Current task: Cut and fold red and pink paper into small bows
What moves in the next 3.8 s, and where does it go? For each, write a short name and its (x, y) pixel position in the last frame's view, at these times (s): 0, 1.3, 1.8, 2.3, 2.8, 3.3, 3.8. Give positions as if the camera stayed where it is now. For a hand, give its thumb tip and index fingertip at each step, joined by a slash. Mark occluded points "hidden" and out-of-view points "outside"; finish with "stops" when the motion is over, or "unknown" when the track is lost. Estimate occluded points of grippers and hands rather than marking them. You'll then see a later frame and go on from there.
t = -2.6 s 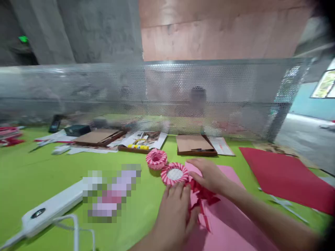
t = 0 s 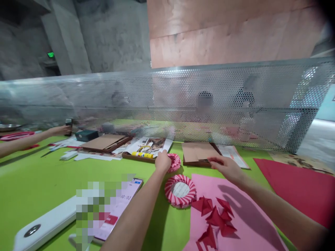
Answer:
small pink woven paper basket: (173, 162) (178, 154) (175, 157) stops
pile of small folded red and pink paper pieces: (215, 220) (215, 220) (212, 222) (208, 215) (214, 217) (216, 212) (217, 211)
pink paper sheet: (233, 216) (233, 216) (233, 216) (233, 216) (233, 216) (233, 216) outside
left hand: (169, 157)/(167, 154) (178, 157)/(176, 151) (190, 207)/(189, 193) (193, 215)/(193, 214) outside/(217, 219) (244, 250)/(239, 218) (239, 242)/(232, 225)
right hand: (210, 162)/(207, 160) (245, 200)/(236, 193) (228, 217)/(216, 198) (235, 217)/(218, 201) unknown

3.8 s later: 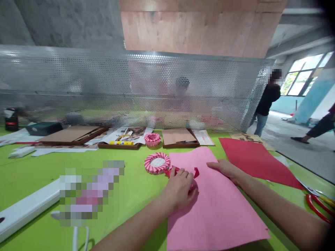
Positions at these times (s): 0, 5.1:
pile of small folded red and pink paper pieces: (186, 175) (178, 176)
stack of red paper sheets: (254, 160) (238, 167)
right hand: (208, 164)/(206, 168) (261, 168)/(259, 169)

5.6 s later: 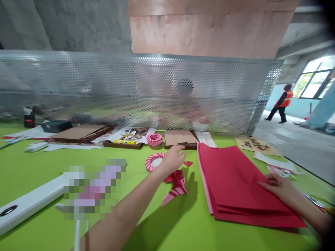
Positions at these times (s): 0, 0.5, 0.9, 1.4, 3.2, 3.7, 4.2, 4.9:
pile of small folded red and pink paper pieces: (176, 183) (178, 176) (187, 174) (179, 163) stops
single red paper sheet: (241, 180) (245, 174) (247, 171) hidden (226, 198) (209, 192) (211, 192) (210, 189)
left hand: (190, 153)/(188, 148) (194, 194)/(195, 176) (193, 178)/(193, 165) (187, 163)/(197, 173) (190, 223)/(194, 231) (188, 207)/(182, 224) (186, 202)/(185, 198) (169, 181)/(160, 163)

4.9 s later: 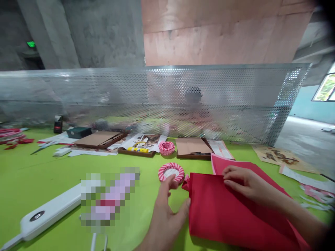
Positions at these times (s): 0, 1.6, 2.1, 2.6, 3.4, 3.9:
single red paper sheet: (236, 211) (259, 193) (260, 205) (251, 199) (235, 201) (220, 192)
right hand: (227, 182)/(229, 189) (284, 178)/(278, 174) (282, 192)/(275, 187) (279, 188)/(273, 184) (243, 174)/(238, 161) (244, 178)/(235, 176)

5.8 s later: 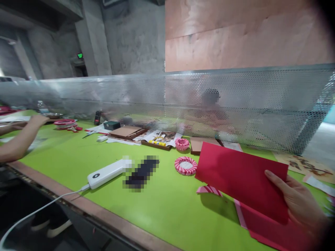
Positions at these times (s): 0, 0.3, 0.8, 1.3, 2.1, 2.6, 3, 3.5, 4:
single red paper sheet: (242, 178) (238, 180) (235, 176) (228, 176) (231, 180) (231, 182) (232, 183) (229, 183) (218, 192)
right hand: (262, 173)/(261, 167) (261, 172)/(258, 170) (260, 170)/(257, 168) (259, 168)/(252, 167) (259, 175)/(258, 170) (254, 171)/(252, 170) (254, 171)/(252, 170) (260, 169)/(256, 166) (214, 168)/(219, 176)

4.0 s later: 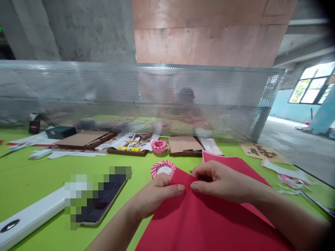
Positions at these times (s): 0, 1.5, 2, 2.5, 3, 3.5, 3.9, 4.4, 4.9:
single red paper sheet: (202, 220) (194, 201) (193, 203) (182, 208) (187, 210) (187, 209) (186, 210) (194, 203) (201, 205)
left hand: (184, 184)/(190, 190) (182, 175)/(182, 170) (180, 169)/(171, 158) (191, 172)/(188, 180) (196, 172)/(192, 178) (195, 173)/(190, 180) (195, 173)/(192, 180) (179, 156)/(166, 147) (179, 180)/(177, 168)
right hand: (194, 184)/(201, 194) (206, 174)/(207, 179) (203, 179)/(210, 189) (199, 190)/(201, 198) (203, 179)/(202, 189) (202, 180)/(202, 191) (202, 179)/(206, 192) (208, 169)/(207, 177) (208, 169)/(208, 178)

